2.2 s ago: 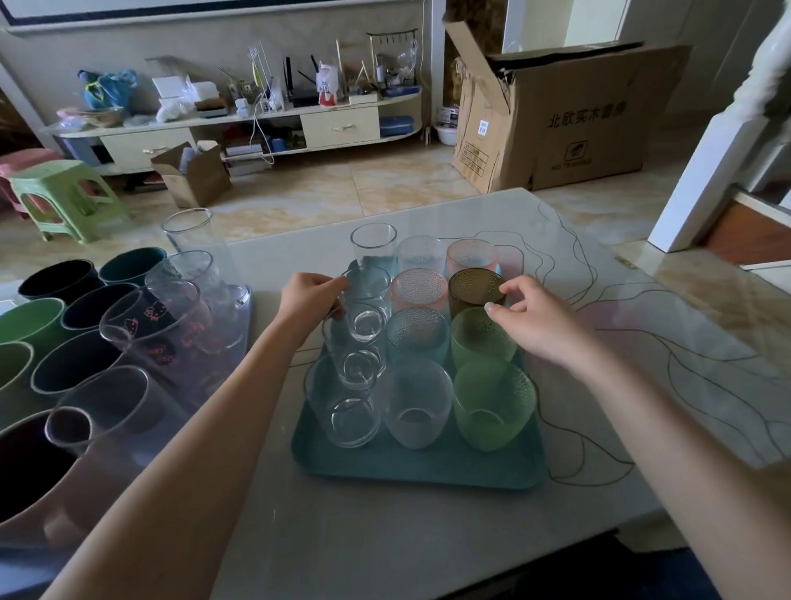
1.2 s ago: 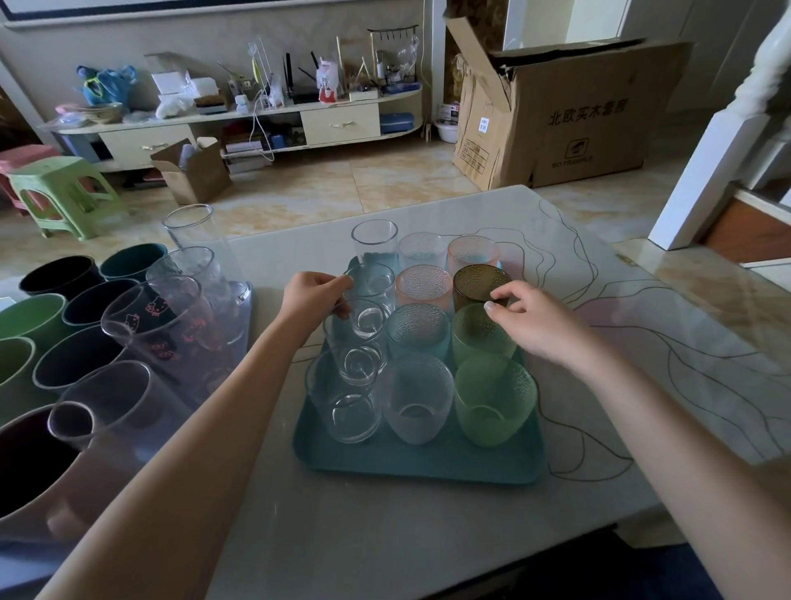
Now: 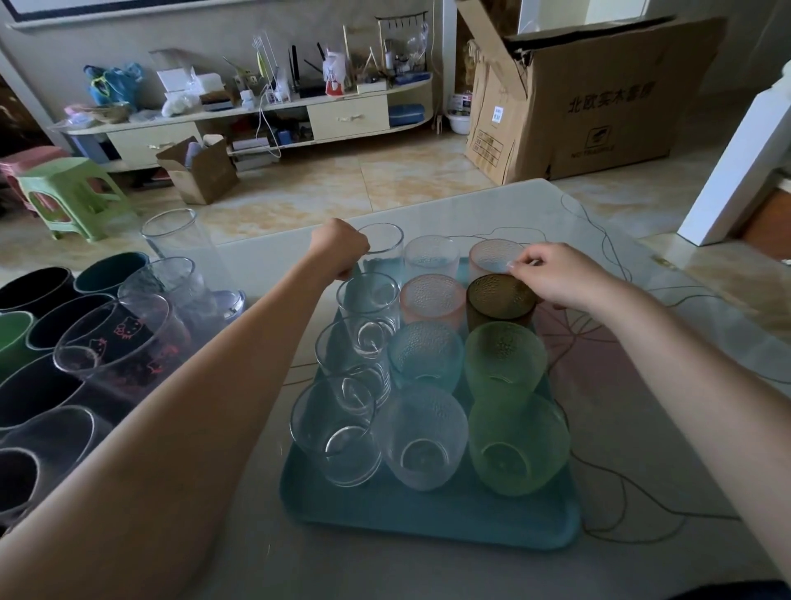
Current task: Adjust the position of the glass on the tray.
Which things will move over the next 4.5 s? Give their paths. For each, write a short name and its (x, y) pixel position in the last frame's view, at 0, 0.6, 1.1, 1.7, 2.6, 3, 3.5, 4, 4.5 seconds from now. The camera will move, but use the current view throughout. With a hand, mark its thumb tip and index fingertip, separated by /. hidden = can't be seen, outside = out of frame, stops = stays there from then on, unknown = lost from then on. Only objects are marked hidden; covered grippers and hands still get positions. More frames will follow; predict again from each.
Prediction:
teal tray: (430, 414) (430, 414) (430, 414) (430, 414) (430, 414) (428, 396) (435, 386) (487, 347) (507, 318)
clear glass: (381, 249) (384, 248) (385, 248) (386, 248) (418, 222) stops
left hand: (362, 243)/(361, 247) (364, 241)/(365, 248) (367, 233)/(366, 253) (371, 238)/(368, 256) (309, 284)/(324, 286) (314, 374)/(308, 410) (318, 382)/(312, 413) (370, 351)/(376, 366) (403, 335)/(408, 348)
right hand: (506, 262)/(508, 273) (505, 261)/(504, 271) (517, 265)/(508, 256) (455, 258)/(443, 265) (539, 252)/(534, 247) (548, 427)/(578, 450) (543, 420)/(578, 435) (597, 350)/(614, 374) (625, 326)/(625, 333)

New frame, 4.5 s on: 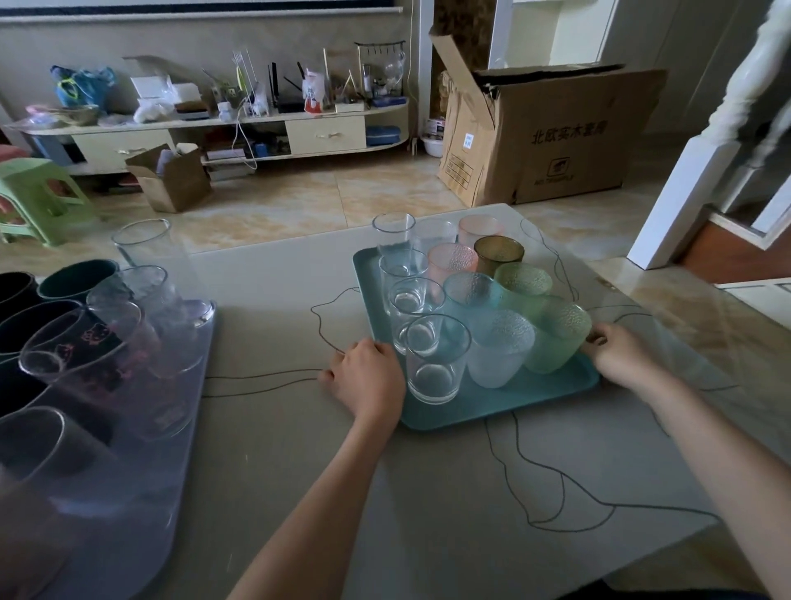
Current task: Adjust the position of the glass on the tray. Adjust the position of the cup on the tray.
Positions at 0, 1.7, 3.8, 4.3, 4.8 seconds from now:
teal tray: (470, 332) (490, 295) stops
lavender tray: (56, 452) (97, 451) (237, 406) stops
tall clear glass: (151, 251) (151, 251) hidden hidden (219, 241)
left hand: (370, 345)/(375, 358) outside unknown
right hand: (569, 339)/(570, 345) (182, 440)/(205, 434) unknown

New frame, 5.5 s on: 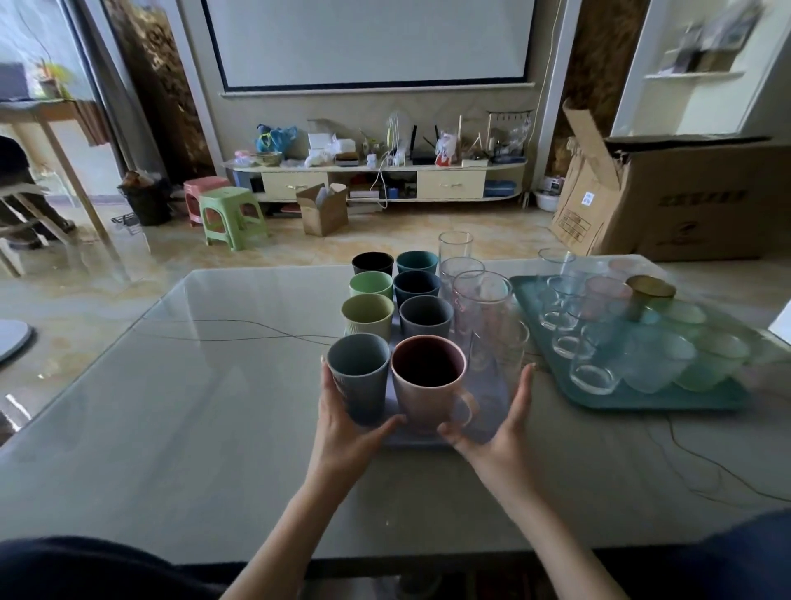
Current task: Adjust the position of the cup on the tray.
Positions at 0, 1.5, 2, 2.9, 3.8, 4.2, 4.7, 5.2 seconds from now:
left hand: (409, 421)/(344, 355) (377, 427)/(333, 375) (367, 435)/(343, 401) (391, 415)/(336, 357) (389, 400)/(357, 353) (391, 400)/(356, 360) (386, 414)/(346, 369) (385, 403)/(353, 366)
right hand: (428, 428)/(523, 361) (471, 426)/(494, 390) (494, 444)/(501, 436) (504, 381)/(486, 373) (439, 362)/(450, 378) (434, 372)/(442, 376) (382, 310)/(368, 309) (374, 318)/(363, 322)

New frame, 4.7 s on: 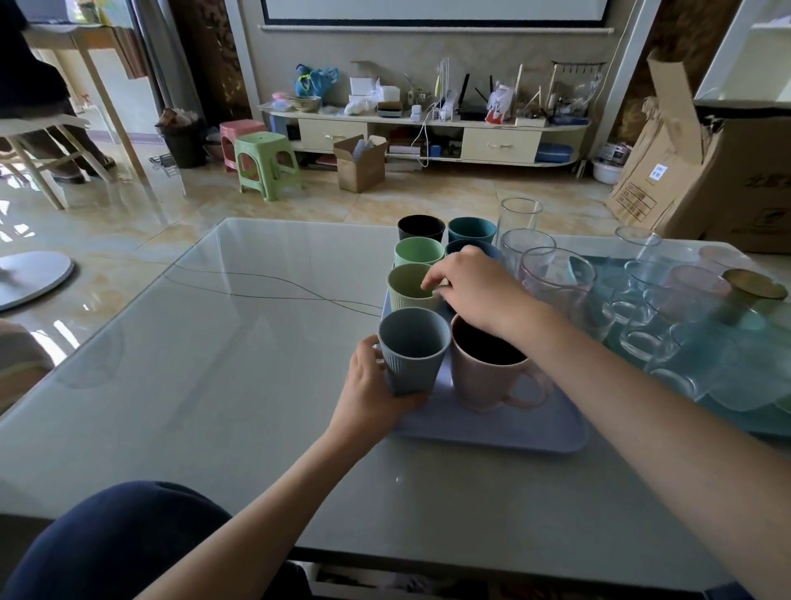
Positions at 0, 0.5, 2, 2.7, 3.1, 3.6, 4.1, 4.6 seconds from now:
left hand: (430, 401)/(387, 345) (431, 391)/(396, 344) (374, 346)/(383, 299) (371, 370)/(379, 311) (418, 410)/(393, 342) (424, 393)/(396, 343) (425, 392)/(395, 340) (419, 407)/(391, 357)
right hand: (436, 285)/(419, 281) (426, 293)/(412, 296) (441, 252)/(424, 255) (457, 244)/(424, 247) (450, 229)/(428, 226) (438, 225)/(424, 230) (437, 228)/(421, 234) (459, 218)/(440, 215)

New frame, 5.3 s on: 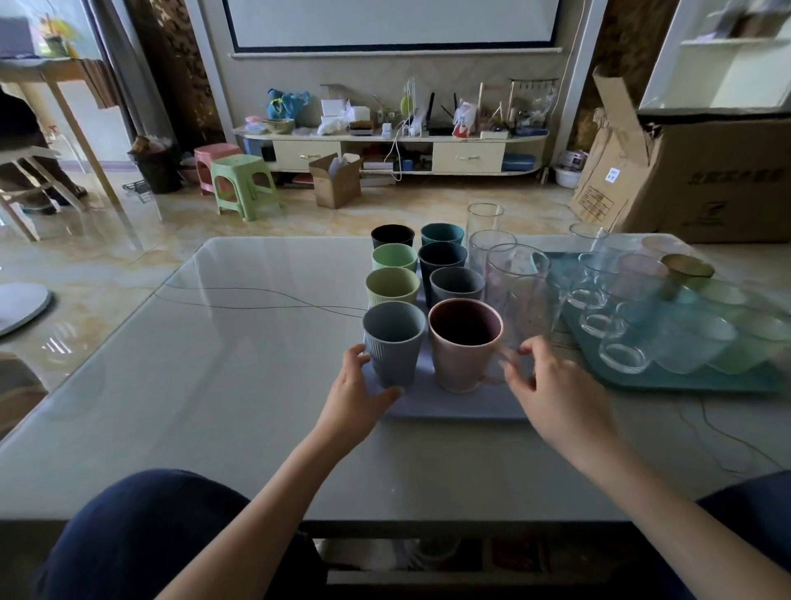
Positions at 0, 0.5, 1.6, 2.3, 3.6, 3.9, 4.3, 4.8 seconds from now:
left hand: (399, 386)/(365, 342) (397, 382)/(380, 351) (408, 381)/(386, 348) (371, 276)/(356, 273) (372, 286)/(382, 290) stops
right hand: (507, 359)/(520, 353) (499, 374)/(519, 390) (494, 375)/(514, 389) (437, 286)/(446, 284) (437, 255)/(438, 255) (429, 266)/(432, 262) (441, 257)/(440, 257) (436, 242)/(439, 244)

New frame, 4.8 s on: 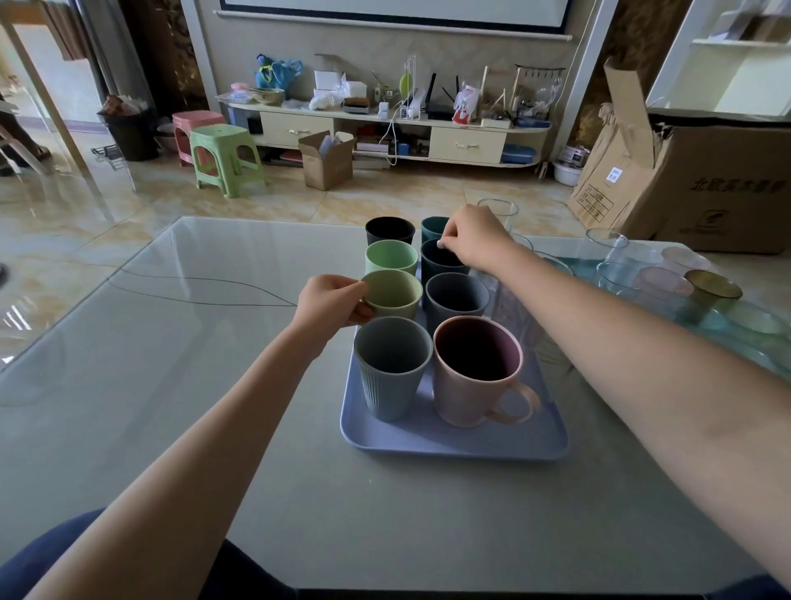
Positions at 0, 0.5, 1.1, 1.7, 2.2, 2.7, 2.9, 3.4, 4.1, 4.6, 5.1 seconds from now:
left hand: (361, 290)/(374, 292) (356, 288)/(372, 289) (363, 284)/(361, 284) (408, 378)/(393, 363) (395, 377)/(392, 368) (398, 374)/(395, 366) (400, 375)/(396, 365) (394, 370)/(397, 366) (378, 323)/(383, 329) (353, 301)/(377, 292) (359, 297)/(381, 290)
right hand: (441, 242)/(444, 245) (456, 234)/(449, 228) (454, 214)/(439, 214) (476, 384)/(472, 388) (472, 367)/(463, 372) (479, 303)/(468, 300) (478, 305)/(471, 300) (478, 259)/(465, 259) (440, 259)/(445, 259) (458, 236)/(448, 235) (460, 232)/(446, 235)

